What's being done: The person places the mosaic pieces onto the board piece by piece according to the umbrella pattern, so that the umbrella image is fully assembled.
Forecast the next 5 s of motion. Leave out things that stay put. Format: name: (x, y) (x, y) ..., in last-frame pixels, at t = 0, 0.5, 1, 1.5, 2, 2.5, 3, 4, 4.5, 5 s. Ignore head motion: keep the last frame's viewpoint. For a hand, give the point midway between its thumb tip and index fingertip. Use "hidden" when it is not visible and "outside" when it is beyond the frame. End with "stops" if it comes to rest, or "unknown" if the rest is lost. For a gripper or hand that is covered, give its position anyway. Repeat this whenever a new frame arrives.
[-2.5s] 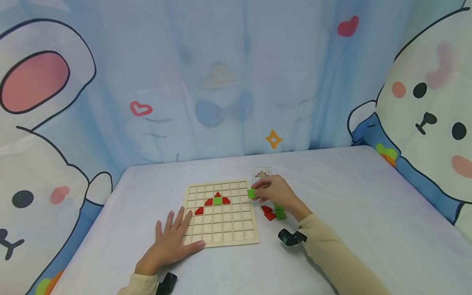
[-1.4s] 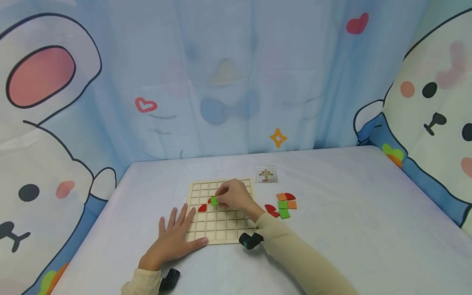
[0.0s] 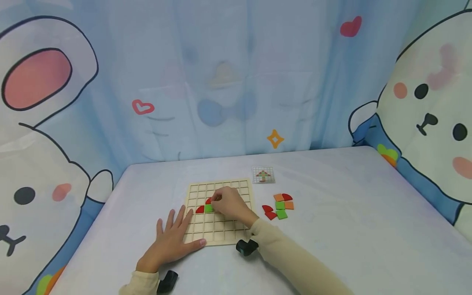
orange square tile: (278, 197) (278, 197) (278, 197) (278, 197) (278, 197) (279, 198) (271, 189) (235, 196) (223, 204) (219, 207)
right hand: (225, 203) (245, 196) (273, 192) (286, 200) (288, 195) (289, 195) (282, 185) (249, 193) (236, 200) (234, 202)

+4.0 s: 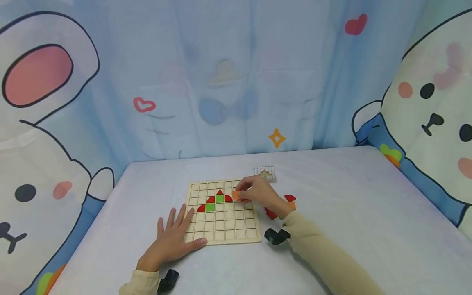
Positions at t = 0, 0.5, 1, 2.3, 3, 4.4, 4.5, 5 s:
orange square tile: (236, 196) (224, 203) (219, 206) stops
right hand: (250, 192) (237, 199) (235, 202) (243, 196) (280, 188) (295, 201) (295, 202) (290, 203)

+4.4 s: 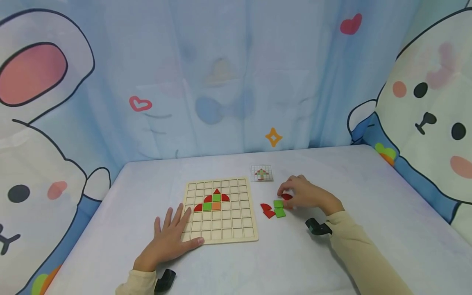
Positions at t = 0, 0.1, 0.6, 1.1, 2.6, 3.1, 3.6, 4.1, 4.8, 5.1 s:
green square tile: (278, 203) (278, 203) (275, 202) (265, 194) (229, 200) (225, 204) stops
right hand: (292, 200) (291, 201) (287, 201) (278, 190) (243, 196) (240, 201) (241, 201) (244, 200) (282, 183) (295, 189)

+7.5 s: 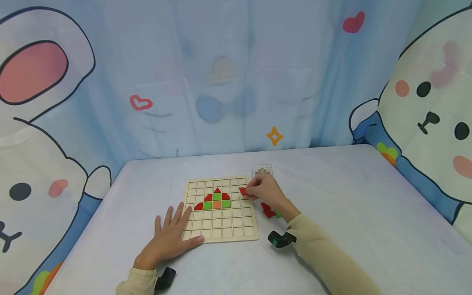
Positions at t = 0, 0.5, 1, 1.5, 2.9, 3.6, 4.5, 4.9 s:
red quarter-circle tile: (243, 192) (237, 202) stops
green square tile: (279, 215) (279, 215) (279, 215) (279, 215) (278, 212) (270, 212) (224, 210) (218, 212)
right hand: (259, 188) (252, 197) (250, 199) (249, 200) (289, 211) (281, 207) (239, 206) (232, 208)

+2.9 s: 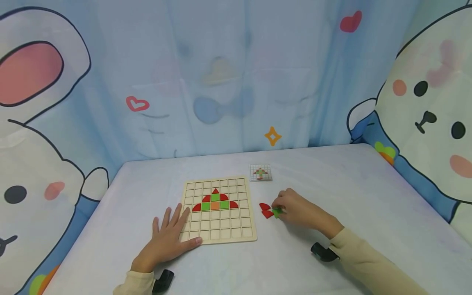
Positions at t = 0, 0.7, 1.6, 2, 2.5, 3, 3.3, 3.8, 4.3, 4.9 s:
green square tile: (277, 212) (268, 212) (222, 211) (216, 213) stops
right hand: (287, 211) (279, 208) (237, 206) (230, 208) (228, 209) (228, 208) (228, 208) (238, 202) (267, 197) (291, 202)

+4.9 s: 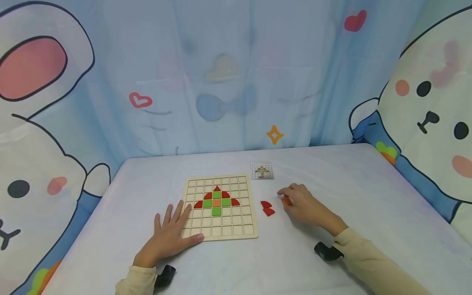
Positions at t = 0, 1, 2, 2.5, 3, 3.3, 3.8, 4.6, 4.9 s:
orange square tile: (286, 202) (280, 199) (240, 208) (224, 216) (217, 220) stops
right hand: (292, 200) (291, 196) (254, 204) (238, 212) (231, 216) (230, 217) (233, 215) (270, 194) (276, 202)

